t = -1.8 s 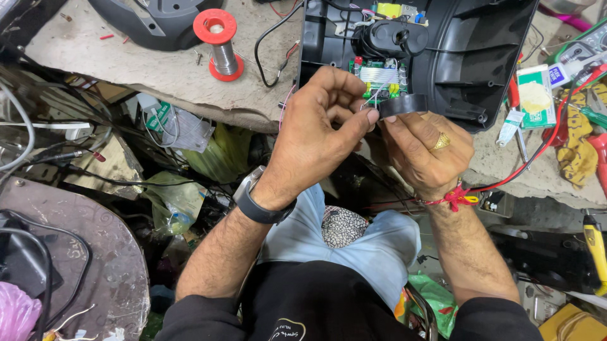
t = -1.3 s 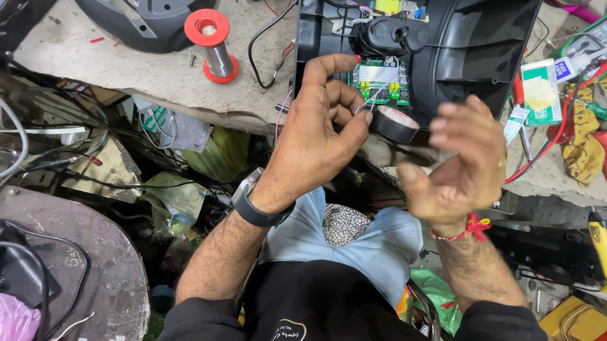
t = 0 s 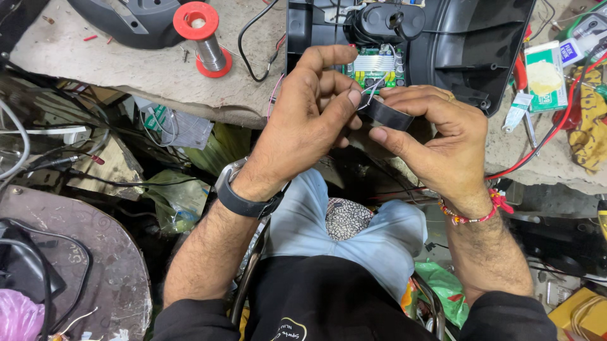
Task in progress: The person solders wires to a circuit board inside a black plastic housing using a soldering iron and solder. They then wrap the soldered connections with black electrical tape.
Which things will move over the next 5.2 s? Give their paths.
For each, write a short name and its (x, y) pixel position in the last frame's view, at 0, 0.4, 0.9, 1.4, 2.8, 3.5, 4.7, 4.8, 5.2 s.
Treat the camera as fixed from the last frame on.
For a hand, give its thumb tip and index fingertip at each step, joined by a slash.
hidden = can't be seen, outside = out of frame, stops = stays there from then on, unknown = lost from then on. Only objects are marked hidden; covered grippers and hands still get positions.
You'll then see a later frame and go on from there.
black electrical tape roll: (388, 113) (390, 115) (388, 115) (395, 113) (369, 65) (347, 37) (366, 43) (366, 43) (365, 51)
purple and white ribbon wire: (368, 96) (369, 93) (369, 93) (370, 94) (359, 99) (361, 57) (365, 61) stops
black plastic housing with circuit board: (403, 43) (403, 43) (403, 43) (403, 43) (398, 36) (408, 6) (411, 24) stops
left hand: (357, 93)/(352, 53) (366, 103)/(350, 49) (363, 103)/(348, 47) (364, 105)/(354, 65) (355, 103)/(352, 96) (345, 60)/(332, 58) (360, 64)/(352, 51) (363, 76)/(352, 55) (364, 75)/(351, 61)
right hand: (373, 131)/(387, 116) (374, 134)/(387, 115) (372, 142)/(386, 121) (390, 134)/(397, 109) (386, 82)/(403, 39) (364, 69)/(363, 26) (373, 60)/(373, 45) (374, 58)/(373, 45) (377, 60)/(375, 49)

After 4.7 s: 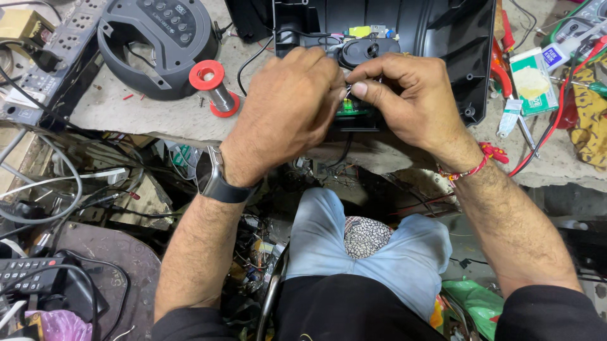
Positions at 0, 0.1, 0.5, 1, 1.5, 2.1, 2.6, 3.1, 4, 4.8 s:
black electrical tape roll: (345, 76) (346, 76) (346, 82) (351, 83) (361, 89) (365, 92) (362, 89) (366, 65) (388, 57) (386, 48)
purple and white ribbon wire: (347, 90) (347, 89) (349, 91) (353, 73) (352, 66) (360, 73) (354, 67) (354, 89) (369, 89) (385, 77)
left hand: (341, 94)/(332, 84) (345, 104)/(334, 87) (347, 103)/(334, 93) (337, 86)/(324, 82) (340, 77)/(329, 75) (347, 79)/(340, 70) (340, 80)/(336, 76) (352, 83)/(348, 77) (365, 84)/(361, 82) (372, 85)/(375, 70)
right hand: (356, 88)/(354, 75) (356, 86)/(354, 76) (359, 88)/(357, 78) (371, 80)/(388, 61) (348, 111)/(364, 96) (360, 119)/(367, 102) (371, 126)/(365, 95) (360, 98)/(361, 75) (381, 89)/(408, 55) (391, 82)/(418, 52)

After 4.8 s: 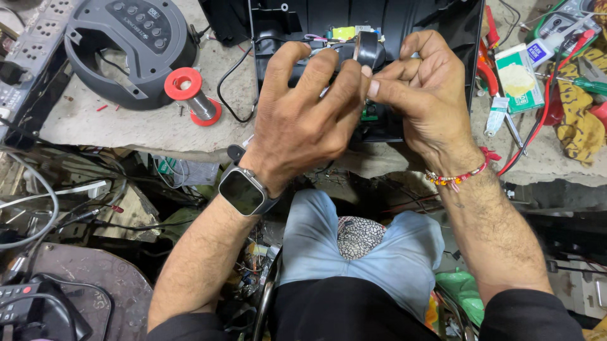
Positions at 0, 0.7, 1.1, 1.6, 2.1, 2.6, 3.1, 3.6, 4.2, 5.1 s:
black electrical tape roll: (366, 50) (344, 79) (349, 78) (349, 89) (363, 96) (362, 91) (363, 94) (368, 91) (370, 87) hidden
purple and white ribbon wire: (368, 80) (348, 68) (354, 58) (346, 54) (354, 61) (358, 61) (353, 74) (354, 80) (354, 71) (381, 65)
left hand: (353, 91)/(355, 75) (327, 76)/(321, 64) (339, 71)/(329, 61) (334, 68)/(327, 65) (336, 77)/(336, 68) (347, 72)/(348, 63) (353, 85)/(349, 73) (371, 62)/(357, 72) (357, 67)/(349, 70) (376, 71)/(366, 70)
right hand: (374, 85)/(401, 52) (354, 90)/(361, 71) (345, 101)/(356, 95) (344, 109)/(359, 110) (353, 111)/(376, 75) (352, 108)/(378, 64) (355, 110)/(381, 63) (356, 106)/(386, 62) (363, 100)/(392, 50) (381, 71)/(403, 61)

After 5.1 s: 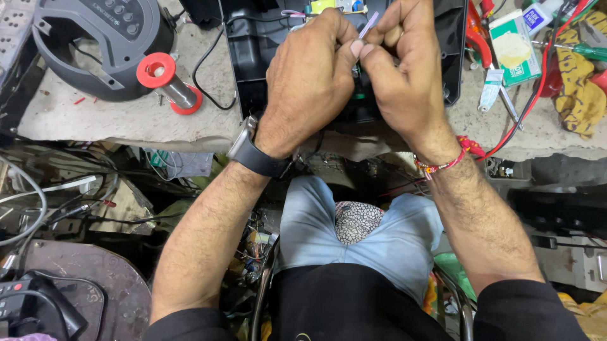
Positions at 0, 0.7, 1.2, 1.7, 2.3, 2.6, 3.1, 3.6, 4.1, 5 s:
black electrical tape roll: hidden hidden (389, 62) (372, 51) (354, 29) (355, 41) (358, 59) (360, 74) (361, 74) (374, 79)
purple and white ribbon wire: (361, 36) (371, 27) (366, 52) (358, 41) (343, 66) (349, 57) (348, 47) (353, 55) (349, 60) (355, 70)
black plastic housing with circuit board: (345, 38) (335, 37) (336, 30) (331, 30) stops
left hand: (356, 43)/(346, 43) (370, 36)/(356, 40) (364, 72)/(355, 55) (351, 57)/(348, 47) (350, 71)/(347, 61) (349, 66)/(346, 60) (338, 58)/(345, 65) (349, 68)/(346, 59) (347, 75)/(340, 58) (354, 73)/(359, 68)
right hand: (361, 43)/(384, 31) (381, 44)/(410, 52) (403, 37)/(406, 32) (374, 61)/(397, 47) (359, 50)/(366, 20) (393, 22)/(407, 26) (356, 64)/(353, 26) (355, 84)/(348, 47) (365, 78)/(367, 65) (356, 96)/(367, 55)

